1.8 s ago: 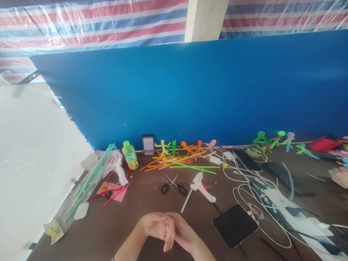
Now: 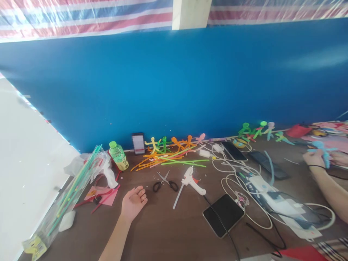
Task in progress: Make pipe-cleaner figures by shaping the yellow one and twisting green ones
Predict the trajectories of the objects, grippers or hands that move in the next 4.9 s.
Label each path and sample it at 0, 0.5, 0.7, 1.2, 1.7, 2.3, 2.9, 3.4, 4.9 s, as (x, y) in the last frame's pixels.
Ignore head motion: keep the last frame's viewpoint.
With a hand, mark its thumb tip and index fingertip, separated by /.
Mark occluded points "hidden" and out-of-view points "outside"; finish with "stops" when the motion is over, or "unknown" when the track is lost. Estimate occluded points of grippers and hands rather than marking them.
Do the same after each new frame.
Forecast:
white hot glue gun: (191, 181) (191, 181) (191, 181) (191, 181) (191, 181) (191, 181) (191, 181) (189, 180) (235, 177)
lime green pipe cleaner: (190, 164) (190, 164) (190, 164) (190, 164) (190, 164) (190, 164) (190, 164) (190, 164) (181, 175)

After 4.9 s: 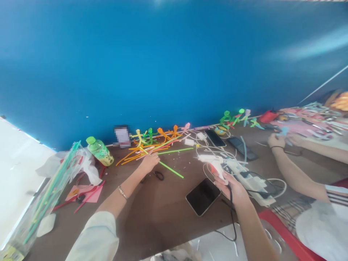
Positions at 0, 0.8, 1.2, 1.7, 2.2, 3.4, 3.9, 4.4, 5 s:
white hot glue gun: (214, 162) (187, 163) stops
lime green pipe cleaner: (165, 165) (150, 148) (132, 148) (132, 148) (132, 148) hidden hidden hidden hidden
clear plastic bag with yellow header: (46, 197) (46, 197) (46, 197) (46, 197) (33, 209) (79, 138) (16, 117) (49, 134) (24, 140)
bundle of teal and pale green pipe cleaners: (57, 181) (57, 181) (57, 181) (57, 181) (54, 175) (122, 158) (126, 151) (134, 152) (144, 154)
left hand: (155, 160)/(159, 162) (135, 150)/(138, 149) (132, 156)/(133, 150) (112, 171)/(112, 162) (44, 200)/(32, 195) (100, 164)/(120, 158) (60, 141)/(76, 133) outside outside
right hand: (221, 172)/(217, 170) (192, 168)/(190, 167) (191, 167)/(191, 164) (169, 191)/(165, 188) (159, 195)/(155, 192) (152, 174)/(150, 174) (160, 167)/(161, 166) unknown

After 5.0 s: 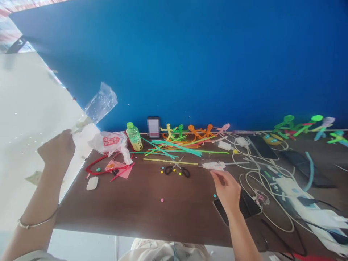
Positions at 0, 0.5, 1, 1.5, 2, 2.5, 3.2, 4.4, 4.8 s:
clear plastic bag with yellow header: (87, 117) (83, 170) stops
bundle of teal and pale green pipe cleaners: (173, 148) (173, 148) (173, 148) (173, 148) (173, 148) (173, 148) (173, 148) (173, 148) (179, 145)
left hand: (70, 138)/(69, 132) (132, 166)/(131, 158) (161, 169)/(163, 169) (160, 175)/(164, 176) (154, 193)/(160, 191) (135, 161)/(140, 160) (98, 172)/(99, 168) (164, 154)/(169, 146) (170, 140)/(169, 141)
right hand: (213, 173)/(212, 171) (177, 173)/(174, 168) unknown

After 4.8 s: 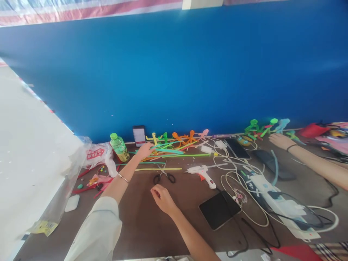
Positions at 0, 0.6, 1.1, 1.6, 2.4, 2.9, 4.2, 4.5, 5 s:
bundle of teal and pale green pipe cleaners: (163, 152) (163, 138) (159, 152) (153, 153) stops
few teal pipe cleaners: hidden hidden hidden hidden (159, 181) (162, 173) (143, 174) (139, 176) (144, 174)
left hand: (155, 148)/(155, 149) (154, 144)/(154, 138) (153, 154)/(150, 153) (152, 155)/(155, 152) (159, 186)/(161, 192) (144, 171)/(144, 177) (138, 169)/(143, 169) (136, 169)/(141, 168) (142, 171)/(144, 170)
right hand: (153, 190)/(152, 195) (153, 190)/(152, 195) (153, 190)/(152, 196) (154, 189)/(152, 191) (163, 176)/(162, 174) (174, 172)/(173, 171) (176, 173)/(175, 173) (175, 173)/(173, 173) (168, 175)/(167, 174)

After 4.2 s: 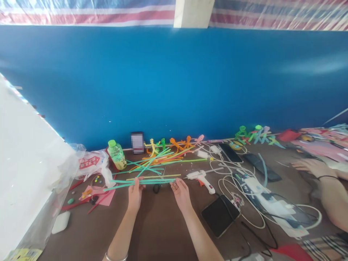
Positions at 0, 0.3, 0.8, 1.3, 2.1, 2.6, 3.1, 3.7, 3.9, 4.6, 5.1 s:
few teal pipe cleaners: (142, 183) (138, 185) (144, 183) (145, 182) (137, 190) (137, 191) (146, 192) (149, 190) (146, 189) (149, 192) (142, 191)
left hand: (137, 178)/(142, 177) (135, 178)/(140, 176) (142, 179)/(143, 178) (143, 181)/(144, 178) (137, 182)/(136, 190) (137, 181)/(137, 193) (146, 181)/(143, 190) (148, 180)/(146, 189) (145, 180)/(144, 189) (147, 182)/(145, 190) (139, 181)/(138, 190)
right hand: (176, 180)/(175, 180) (176, 180)/(173, 180) (169, 183)/(167, 181) (164, 186)/(165, 187) (178, 179)/(177, 182) (160, 192)/(156, 196) (156, 196)/(153, 187) (169, 186)/(167, 186) (171, 185)/(170, 184) (161, 192)/(160, 196) (172, 183)/(173, 186)

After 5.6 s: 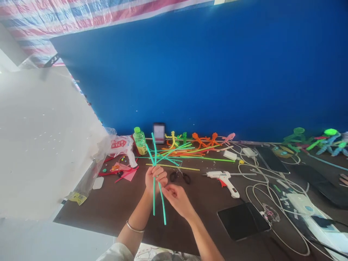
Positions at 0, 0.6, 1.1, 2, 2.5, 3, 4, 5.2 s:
few teal pipe cleaners: (156, 175) (147, 178) (139, 175) (166, 176) (166, 175) (164, 172) (164, 171) (169, 185)
left hand: (154, 166)/(152, 175) (145, 167)/(144, 176) (132, 166)/(141, 178) (165, 166)/(167, 164) (159, 162)/(161, 159) (154, 161)/(154, 169) (138, 160)/(143, 164) (155, 162)/(158, 167)
right hand: (164, 189)/(166, 195) (210, 201)/(206, 204) unknown

